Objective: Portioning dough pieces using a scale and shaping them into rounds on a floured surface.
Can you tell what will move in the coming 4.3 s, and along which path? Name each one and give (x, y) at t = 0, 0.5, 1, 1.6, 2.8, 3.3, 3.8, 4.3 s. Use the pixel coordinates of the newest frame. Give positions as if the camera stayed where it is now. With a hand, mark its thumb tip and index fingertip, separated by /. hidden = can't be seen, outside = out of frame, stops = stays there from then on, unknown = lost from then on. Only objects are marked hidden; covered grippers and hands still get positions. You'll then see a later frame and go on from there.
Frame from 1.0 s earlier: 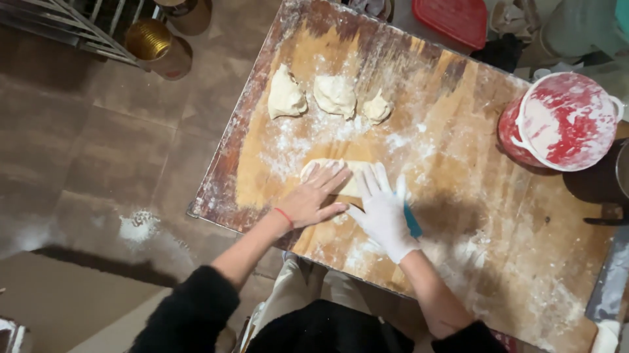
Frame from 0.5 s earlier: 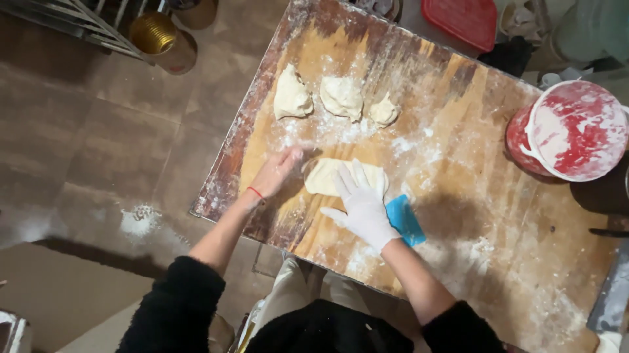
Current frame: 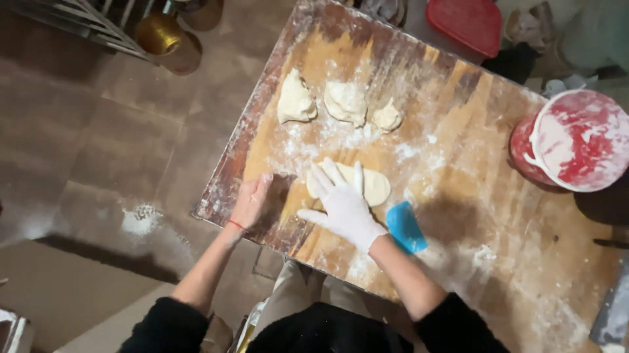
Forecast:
flattened oblong dough piece: (348, 183) (348, 184) (349, 186) (349, 186) (354, 187) (361, 192) (359, 190) (350, 181)
left hand: (265, 174)/(263, 188) (291, 179)/(302, 180) (370, 227)/(365, 228) (419, 289)/(404, 287) (333, 197)/(331, 162) (351, 202)/(352, 187) (346, 184)/(356, 155) (314, 180)/(318, 166)
right hand: (301, 216)/(312, 171) (339, 219)/(356, 180) (385, 190)/(405, 155) (419, 175)/(421, 151) (377, 201)/(401, 165) (368, 201)/(373, 159) (383, 209)/(346, 162) (389, 182)/(383, 167)

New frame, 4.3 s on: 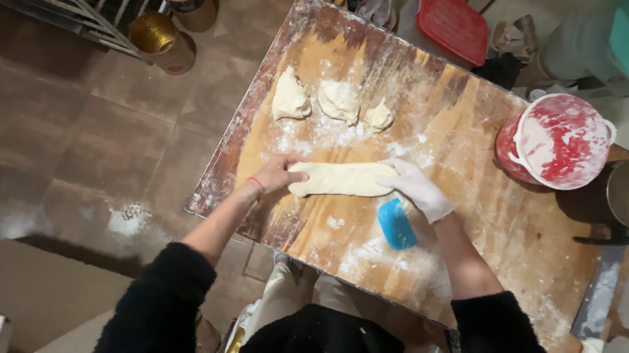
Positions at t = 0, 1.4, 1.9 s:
flattened oblong dough piece: (342, 179) (339, 180) (327, 186)
left hand: (306, 179)/(311, 166) (327, 207)/(328, 159) (320, 202)/(304, 155)
right hand: (380, 181)/(374, 167) (352, 202)/(351, 160) (354, 182)/(358, 136)

